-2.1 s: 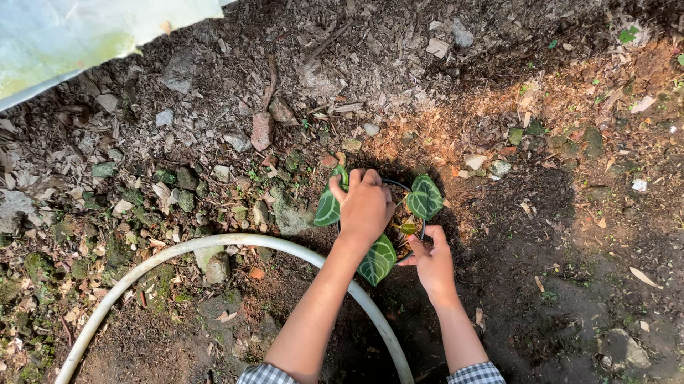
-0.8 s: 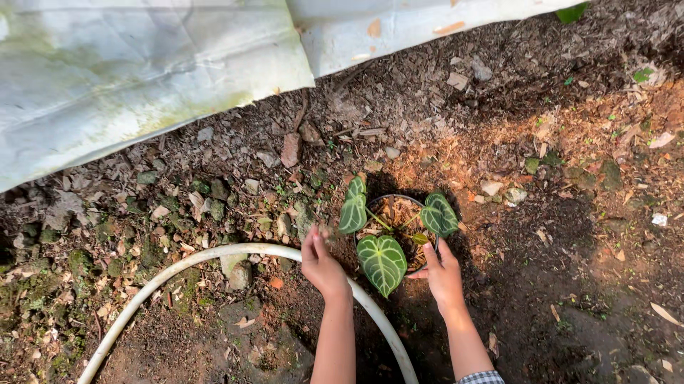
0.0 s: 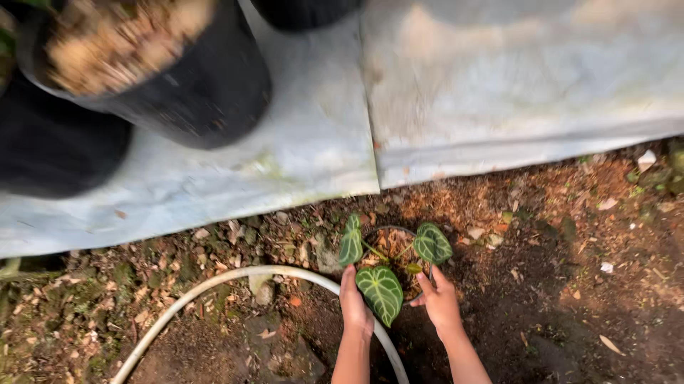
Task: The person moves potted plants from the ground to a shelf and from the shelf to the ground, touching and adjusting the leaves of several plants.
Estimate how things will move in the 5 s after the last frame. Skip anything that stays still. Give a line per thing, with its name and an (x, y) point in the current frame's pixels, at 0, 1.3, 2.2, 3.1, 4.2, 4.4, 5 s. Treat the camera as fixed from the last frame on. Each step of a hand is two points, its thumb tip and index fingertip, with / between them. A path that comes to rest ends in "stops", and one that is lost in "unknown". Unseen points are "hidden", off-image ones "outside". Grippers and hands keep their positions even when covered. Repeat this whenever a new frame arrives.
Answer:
black pot with small three-leaf veined plant: (391, 263) (456, 243) (454, 65) (458, 63) (424, 52) (417, 48) (474, 46)
left hand: (350, 266)/(353, 262) (334, 268)/(354, 260) (380, 116)/(400, 113) (293, 58)/(280, 80) (362, 134)/(355, 126) (364, 125)/(367, 127) (401, 105)/(395, 107)
right hand: (418, 273)/(431, 261) (550, 268)/(562, 217) (531, 52)/(531, 40) (547, 44)/(531, 47) (504, 33)/(498, 20) (494, 35)/(485, 23) (569, 62)/(580, 24)

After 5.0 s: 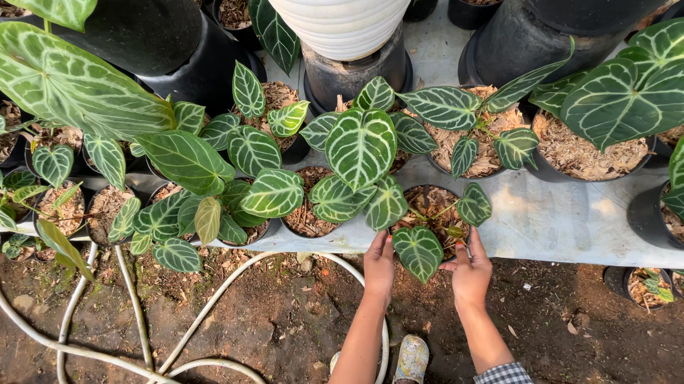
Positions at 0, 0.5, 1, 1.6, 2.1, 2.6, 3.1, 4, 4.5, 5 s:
black pot with small three-leaf veined plant: (427, 222) (475, 213) (479, 212) (497, 226) (497, 226) (497, 226) (497, 226) hidden hidden hidden
left hand: (389, 240)/(390, 231) (439, 246)/(430, 224) (449, 253)/(432, 225) (399, 278)/(397, 256) (325, 325)/(338, 297) (257, 330)/(276, 300) (208, 355)/(223, 315) outside outside outside
right hand: (460, 246)/(474, 226) (511, 236)/(521, 216) (513, 230)/(515, 219) (516, 288)/(529, 278) (432, 344)/(426, 320) (366, 328)/(363, 300) (279, 327)/(266, 309) outside outside outside

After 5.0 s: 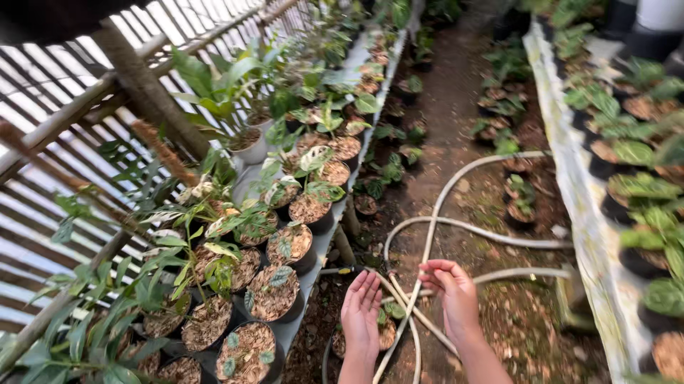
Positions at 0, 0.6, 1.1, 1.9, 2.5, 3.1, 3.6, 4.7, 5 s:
black pot with two-leaf plant: (385, 332) (385, 332) (385, 332) (385, 332) (343, 364) (301, 358) stops
left hand: (358, 291)/(365, 275) (322, 288)/(321, 277) (290, 300)/(291, 293) (323, 359)/(322, 357) outside/(319, 383) (342, 374)/(331, 359) (345, 382)/(338, 364) (343, 375)/(335, 364) (341, 375)/(333, 364)
right hand: (438, 269)/(430, 264) (392, 228)/(385, 226) (345, 237)/(341, 234) (343, 317)/(341, 317) (344, 357)/(344, 348) (353, 354)/(345, 345) (359, 366)/(350, 360) (351, 350)/(342, 346) (341, 350)/(335, 347)

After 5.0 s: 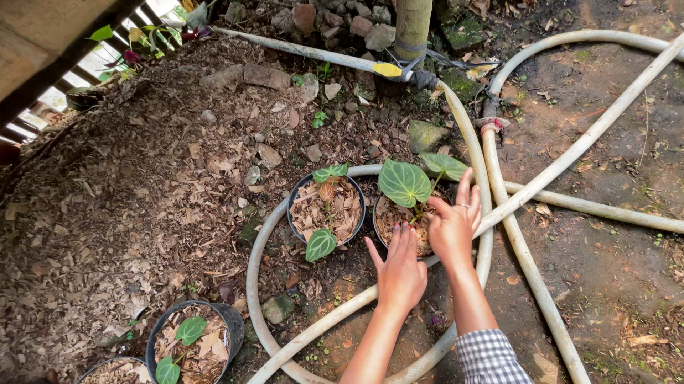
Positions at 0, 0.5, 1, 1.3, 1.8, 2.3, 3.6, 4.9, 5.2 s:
black pot with two-leaf plant: (411, 222) (411, 222) (411, 222) (418, 202) (491, 217) (572, 268) outside hidden hidden
left hand: (416, 263)/(409, 231) (409, 247)/(402, 217) (400, 237)/(395, 209) (402, 238)/(380, 208) (403, 216)/(396, 202) (414, 233)/(410, 219) outside unknown
right hand: (438, 217)/(427, 203) (448, 201)/(435, 188) (440, 209)/(454, 195) (445, 207)/(439, 199) (487, 218)/(474, 211) (516, 249)/(500, 233) outside outside unknown

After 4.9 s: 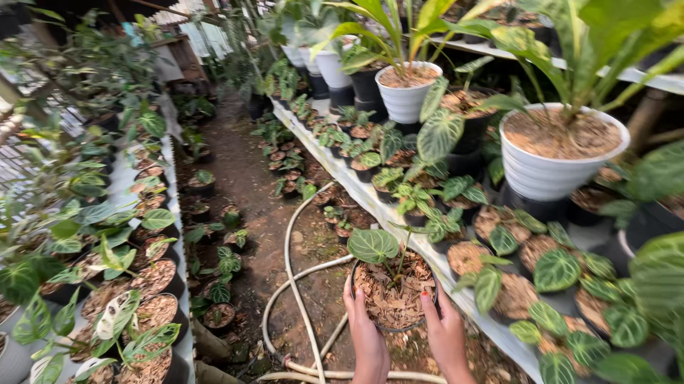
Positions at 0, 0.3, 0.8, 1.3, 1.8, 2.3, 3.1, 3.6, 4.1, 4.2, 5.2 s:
black pot with two-leaf plant: (392, 290) (408, 297) (475, 323) outside outside outside outside outside outside outside outside
left hand: (356, 289)/(352, 277) (371, 291)/(367, 278) (434, 311)/(431, 293) (559, 377)/(550, 353) outside outside outside outside outside outside outside
right hand: (423, 297)/(437, 282) (442, 303)/(455, 284) (511, 339)/(523, 322) outside outside outside outside outside outside outside outside

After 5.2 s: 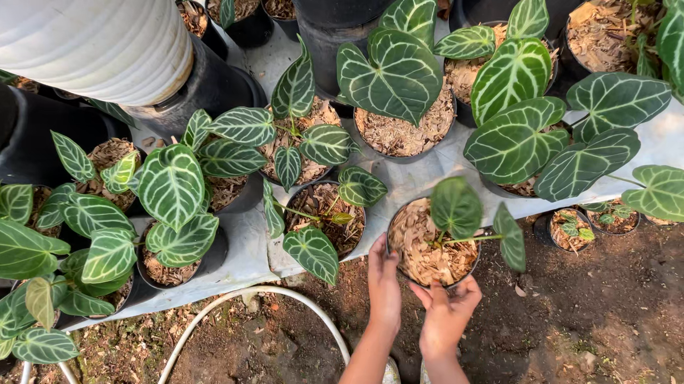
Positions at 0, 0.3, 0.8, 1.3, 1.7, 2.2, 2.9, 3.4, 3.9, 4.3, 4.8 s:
black pot with two-leaf plant: (433, 243) (428, 233) (438, 225) (427, 201) (431, 199) (438, 196) (439, 191) (435, 190) (434, 191) stops
left hand: (394, 254)/(386, 234) (401, 259)/(381, 234) (398, 228)/(395, 212) (406, 233)/(388, 211) (410, 232)/(393, 215) (406, 224)/(392, 206) (402, 223)/(388, 206) (398, 218)/(384, 204) (400, 219)/(387, 203) (385, 236)/(389, 227) (302, 275)/(305, 262)
right hand: (436, 284)/(457, 275) (439, 276)/(454, 275) (451, 262)/(468, 262) (432, 275)/(441, 251) (496, 233)/(488, 223) (479, 225)/(473, 219) (528, 188)/(534, 174) (532, 179)/(535, 169) (483, 219)/(476, 210) (467, 228)/(462, 216) (378, 280)/(372, 271)

